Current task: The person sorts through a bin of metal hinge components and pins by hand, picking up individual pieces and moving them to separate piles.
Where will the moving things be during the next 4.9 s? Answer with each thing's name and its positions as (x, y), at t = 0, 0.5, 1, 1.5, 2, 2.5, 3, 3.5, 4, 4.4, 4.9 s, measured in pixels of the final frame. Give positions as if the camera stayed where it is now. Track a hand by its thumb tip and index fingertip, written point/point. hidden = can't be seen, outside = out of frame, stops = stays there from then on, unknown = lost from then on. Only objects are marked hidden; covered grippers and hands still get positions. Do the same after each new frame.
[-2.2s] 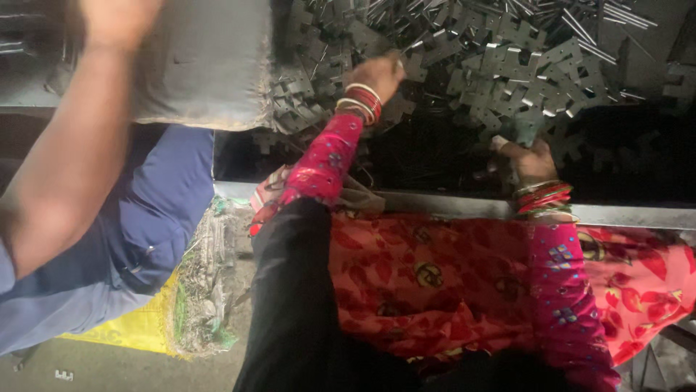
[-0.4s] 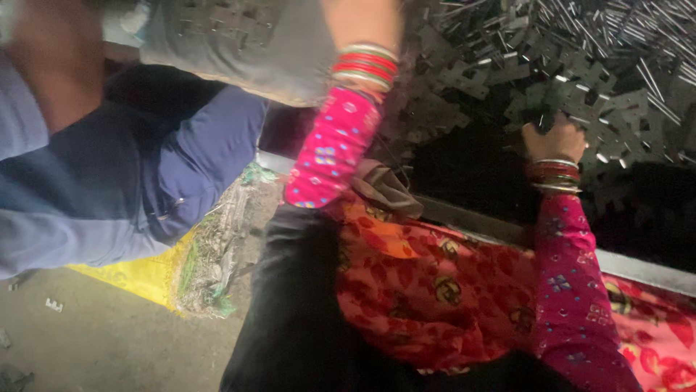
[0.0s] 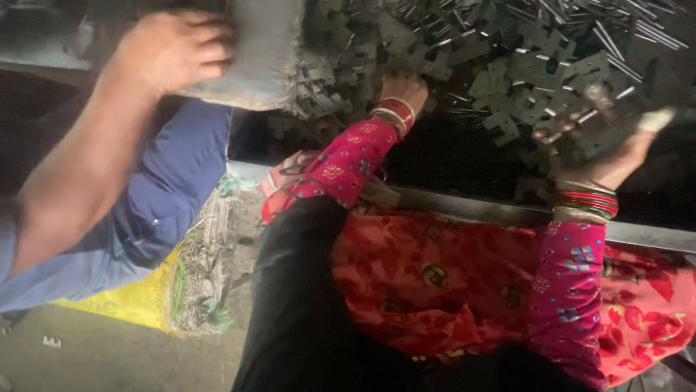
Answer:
notched metal hinge leaf: (405, 68) (452, 78) (462, 69) (502, 132) (335, 81) (172, 31) hidden hidden hidden hidden hidden
notched metal hinge leaf: (600, 131) (449, 161) (477, 150) (515, 133) (357, 83) (201, 33) hidden hidden hidden hidden hidden
notched metal hinge leaf: hidden hidden hidden hidden hidden hidden (423, 58) (465, 26) (488, 128) (362, 85) (196, 28)
notched metal hinge leaf: hidden hidden hidden hidden hidden (501, 86) (503, 106) (473, 93) (501, 127) (385, 87) (219, 30)
left hand: (417, 93)/(418, 88) (446, 69)/(441, 48) (465, 61)/(456, 47) (509, 145)/(497, 110) (276, 7)/(277, 17) (379, 30)/(379, 33) (425, 72)/(427, 68) (453, 19)/(454, 4) (489, 134)/(479, 119) (359, 24)/(355, 26) unknown
right hand: (622, 111)/(583, 105) (458, 168)/(459, 164) (468, 168)/(480, 152) (518, 130)/(505, 131) (471, 114)/(493, 91) (466, 122)/(490, 97) (482, 109)/(491, 103) (464, 98)/(473, 91) (521, 122)/(498, 121) (479, 140)/(505, 118) (497, 125)/(511, 125)

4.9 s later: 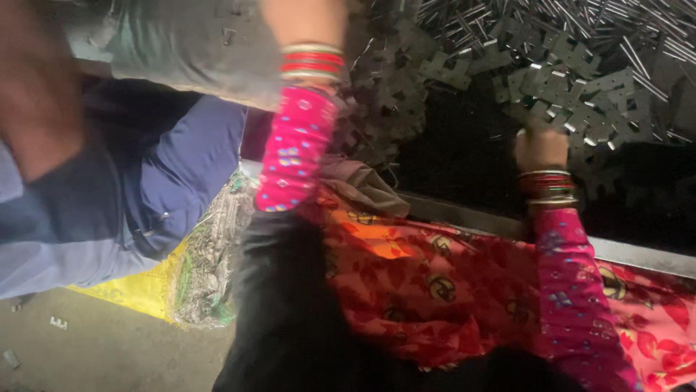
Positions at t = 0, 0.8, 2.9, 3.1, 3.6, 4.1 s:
notched metal hinge leaf: (535, 124) (420, 129) (243, 23) hidden hidden hidden
notched metal hinge leaf: hidden (452, 52) (217, 22) hidden hidden hidden
notched metal hinge leaf: hidden hidden (531, 118) (552, 150) (422, 144) (532, 142)
notched metal hinge leaf: hidden hidden hidden hidden (419, 69) (453, 67)
right hand: (519, 134)/(533, 135) (425, 132)/(436, 126) (520, 136)/(541, 111) (577, 134)/(575, 118) (422, 161)/(428, 152) (556, 125)/(535, 118)

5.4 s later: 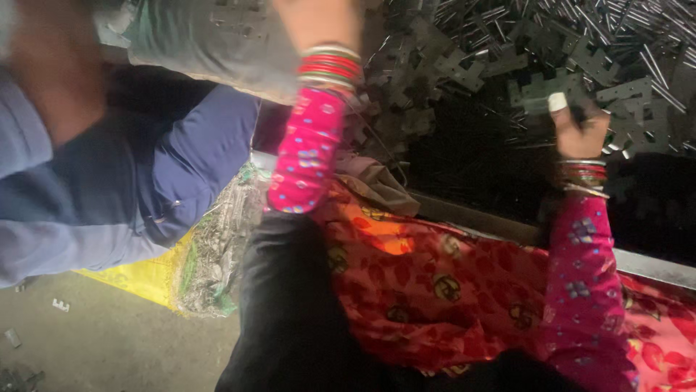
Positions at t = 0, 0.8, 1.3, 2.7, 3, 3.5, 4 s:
notched metal hinge leaf: hidden (432, 78) (472, 49) (228, 18) (228, 18) hidden hidden
notched metal hinge leaf: (574, 107) (463, 147) (580, 130) (256, 22) (256, 22) hidden hidden
notched metal hinge leaf: hidden hidden hidden hidden (431, 56) (443, 70) (467, 60)
notched metal hinge leaf: hidden hidden hidden (559, 92) (600, 127) (557, 116) (520, 115)
left hand: outside/(341, 5) (439, 118)/(435, 98) (447, 7)/(463, 17) (367, 4)/(364, 11) (441, 77)/(440, 81) (443, 104)/(436, 88) (462, 32)/(438, 10)
right hand: (559, 109)/(567, 100) (462, 154)/(467, 148) (556, 127)/(561, 120) (539, 101)/(566, 84) (621, 126)/(619, 112) (529, 113)/(537, 108) (505, 116)/(518, 111)

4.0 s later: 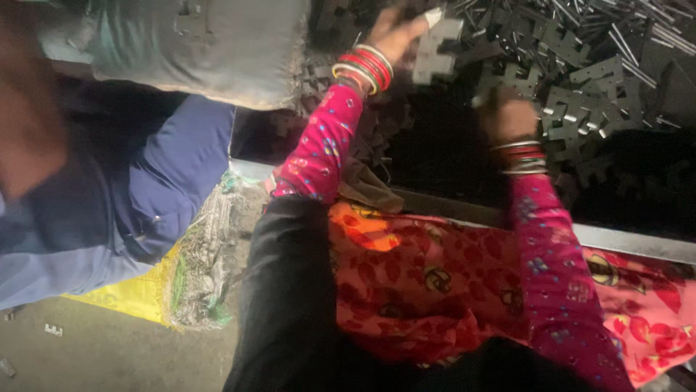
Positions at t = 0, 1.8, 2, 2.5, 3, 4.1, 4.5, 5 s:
notched metal hinge leaf: hidden (550, 80) (562, 103) (455, 75) (549, 102) hidden hidden hidden
notched metal hinge leaf: hidden hidden (410, 25) (408, 42) (448, 19) hidden hidden hidden
notched metal hinge leaf: hidden hidden hidden hidden hidden (589, 99) (617, 152) (457, 168)
left hand: (430, 22)/(405, 3) (317, 3)/(316, 7) (410, 60)/(417, 43) (413, 65)/(413, 64) (437, 5)/outside (242, 67)/(244, 61) (451, 61)/(460, 40) (327, 7)/(326, 10)
right hand: (481, 103)/(493, 97) (518, 85)/(538, 66) (586, 86)/(576, 83) (440, 92)/(445, 87) (570, 85)/(557, 84) (572, 104)/(579, 90) (643, 138)/(621, 145) (451, 177)/(455, 158)

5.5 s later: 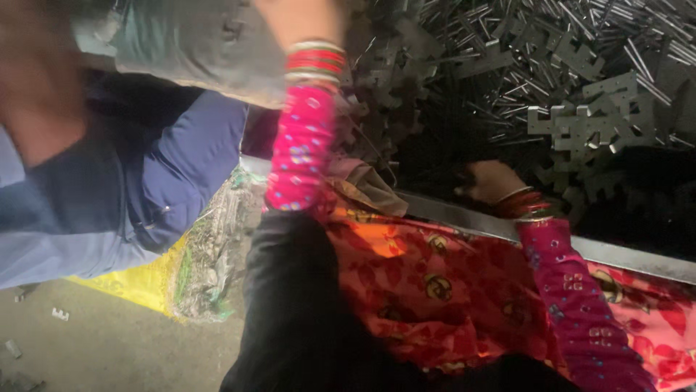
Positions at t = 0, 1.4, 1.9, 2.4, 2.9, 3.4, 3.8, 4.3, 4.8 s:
notched metal hinge leaf: (461, 179) (537, 148) (553, 151) (519, 123) hidden hidden hidden hidden hidden
notched metal hinge leaf: hidden (446, 91) (478, 78) (469, 61) (366, 37) (254, 10) stops
notched metal hinge leaf: hidden hidden hidden hidden (427, 122) (434, 108) (460, 90) (496, 86) (491, 80)
notched metal hinge leaf: hidden hidden hidden hidden (587, 154) (624, 165) (611, 170) (486, 166) (575, 144)
left hand: outside/(318, 6) (443, 73)/(427, 70) (480, 92)/(473, 84) (448, 83)/(441, 84) outside (445, 137)/(432, 127) (455, 100)/(450, 96) (492, 88)/(488, 62) (482, 79)/(488, 63)
right hand: (459, 191)/(469, 178) (510, 168)/(516, 155) (543, 145)/(539, 143) (515, 118)/(505, 105) (565, 184)/(572, 155) (657, 164)/(635, 146) (678, 166)/(609, 144) (502, 179)/(494, 164) (553, 140)/(557, 135)

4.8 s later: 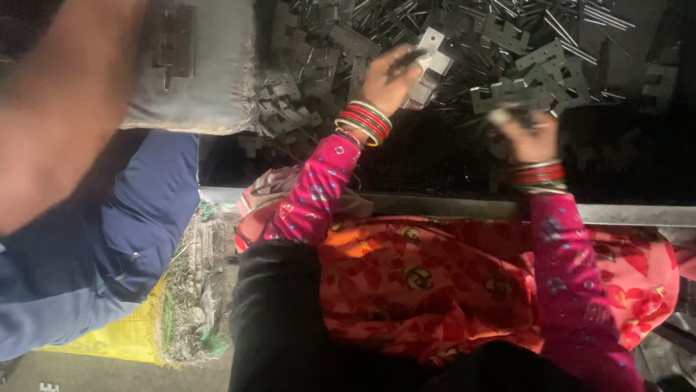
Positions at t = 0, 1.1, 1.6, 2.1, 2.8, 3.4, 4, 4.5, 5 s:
notched metal hinge leaf: (426, 68) (460, 98) (308, 75) (152, 51) (152, 51) (152, 51) (152, 51) hidden hidden
notched metal hinge leaf: (520, 113) (505, 88) hidden hidden hidden hidden hidden hidden hidden
notched metal hinge leaf: hidden hidden (574, 96) (584, 121) (573, 112) (453, 141) (487, 148) (444, 145) (444, 145)
notched metal hinge leaf: hidden hidden hidden hidden (371, 55) (432, 100) (447, 84) (284, 66) (143, 50)
notched metal hinge leaf: hidden hidden hidden hidden hidden hidden hidden (516, 96) (540, 84)
left hand: (420, 67)/(423, 51) (447, 126)/(449, 113) (213, 19)/(212, 22) (253, 15)/(252, 27) (374, 73)/(368, 76) (430, 110)/(419, 97) (458, 102)/(446, 81) (204, 29)/(204, 37) (356, 12)/(349, 17)
right hand: (500, 114)/(502, 108) (480, 106)/(489, 96) (559, 111)/(570, 99) (559, 130)/(567, 115) (534, 125)/(540, 112) (458, 159)/(465, 145) (512, 120)/(497, 122) (488, 110)/(517, 111) (523, 98)/(536, 84)

